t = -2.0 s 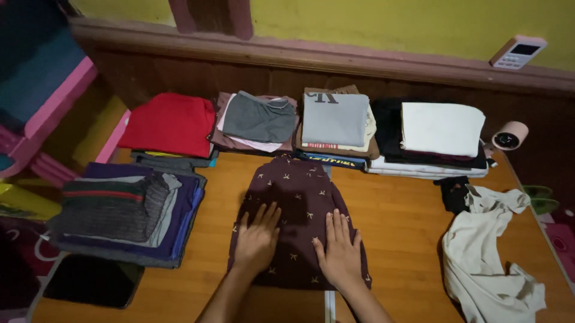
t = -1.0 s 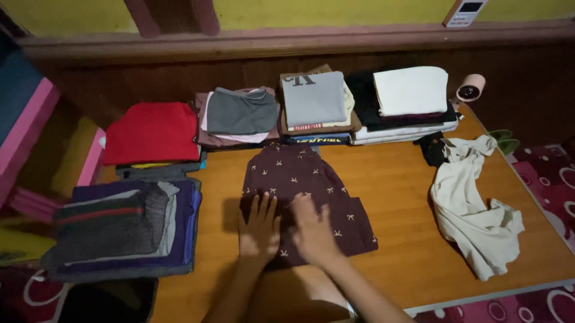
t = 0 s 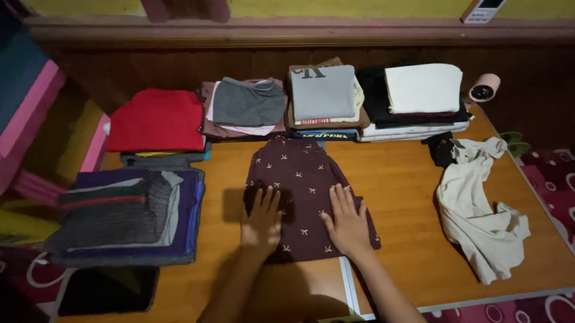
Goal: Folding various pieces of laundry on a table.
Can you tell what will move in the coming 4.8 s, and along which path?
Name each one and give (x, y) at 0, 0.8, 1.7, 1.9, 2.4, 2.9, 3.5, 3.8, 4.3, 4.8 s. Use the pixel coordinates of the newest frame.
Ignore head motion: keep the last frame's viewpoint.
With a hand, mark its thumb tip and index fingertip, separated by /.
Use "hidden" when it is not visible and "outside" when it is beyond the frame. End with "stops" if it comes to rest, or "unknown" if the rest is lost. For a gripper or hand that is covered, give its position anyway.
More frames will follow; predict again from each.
left hand: (279, 213)/(276, 191) (280, 210)/(276, 189) (281, 212)/(277, 190) (280, 212)/(277, 190) (281, 211)/(278, 190) (282, 211)/(277, 189) (279, 209)/(276, 188) (315, 217)/(311, 192) (284, 209)/(279, 186) (283, 208)/(279, 188)
right hand: (322, 215)/(332, 189) (320, 211)/(332, 187) (291, 229)/(296, 199) (306, 223)/(316, 194) (294, 223)/(301, 195) (324, 214)/(337, 188) (317, 213)/(330, 186) (322, 211)/(334, 186) (321, 209)/(333, 183) (325, 214)/(336, 188)

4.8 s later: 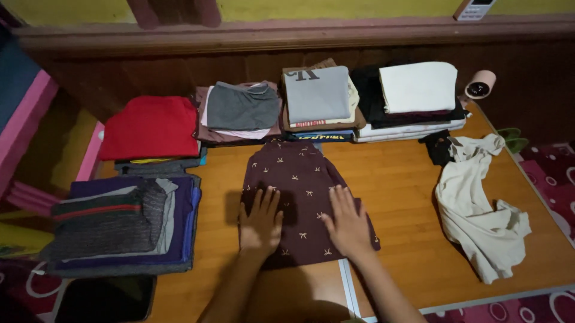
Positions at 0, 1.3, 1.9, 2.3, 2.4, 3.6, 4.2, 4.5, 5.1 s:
left hand: (280, 212)/(276, 191) (282, 213)/(278, 192) (311, 225)/(308, 200) (279, 214)/(276, 194) (279, 214)/(276, 193) (280, 214)/(276, 193) (276, 214)/(269, 194) (325, 232)/(320, 205) (281, 220)/(276, 198)
right hand: (323, 216)/(333, 189) (299, 226)/(304, 198) (323, 213)/(332, 188) (316, 213)/(326, 186) (295, 221)/(302, 192) (325, 214)/(337, 188) (321, 216)/(331, 190) (326, 216)/(336, 191) (290, 230)/(293, 203)

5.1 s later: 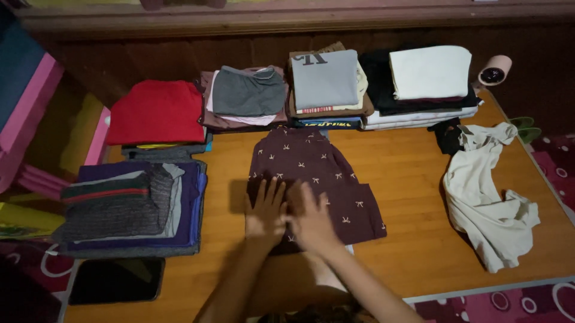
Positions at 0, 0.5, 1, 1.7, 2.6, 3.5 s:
maroon top with bow print: (309, 190) (309, 190) (309, 190) (309, 190) (305, 174) (304, 174)
left hand: (284, 206)/(280, 184) (284, 206)/(280, 184) (284, 206)/(280, 186) (248, 228)/(263, 195) (263, 187)/(255, 180) (252, 174)/(249, 186)
right hand: (294, 215)/(297, 188) (334, 202)/(349, 178) (323, 212)/(333, 184) (379, 206)/(362, 178) (348, 186)/(347, 181) (269, 189)/(272, 160)

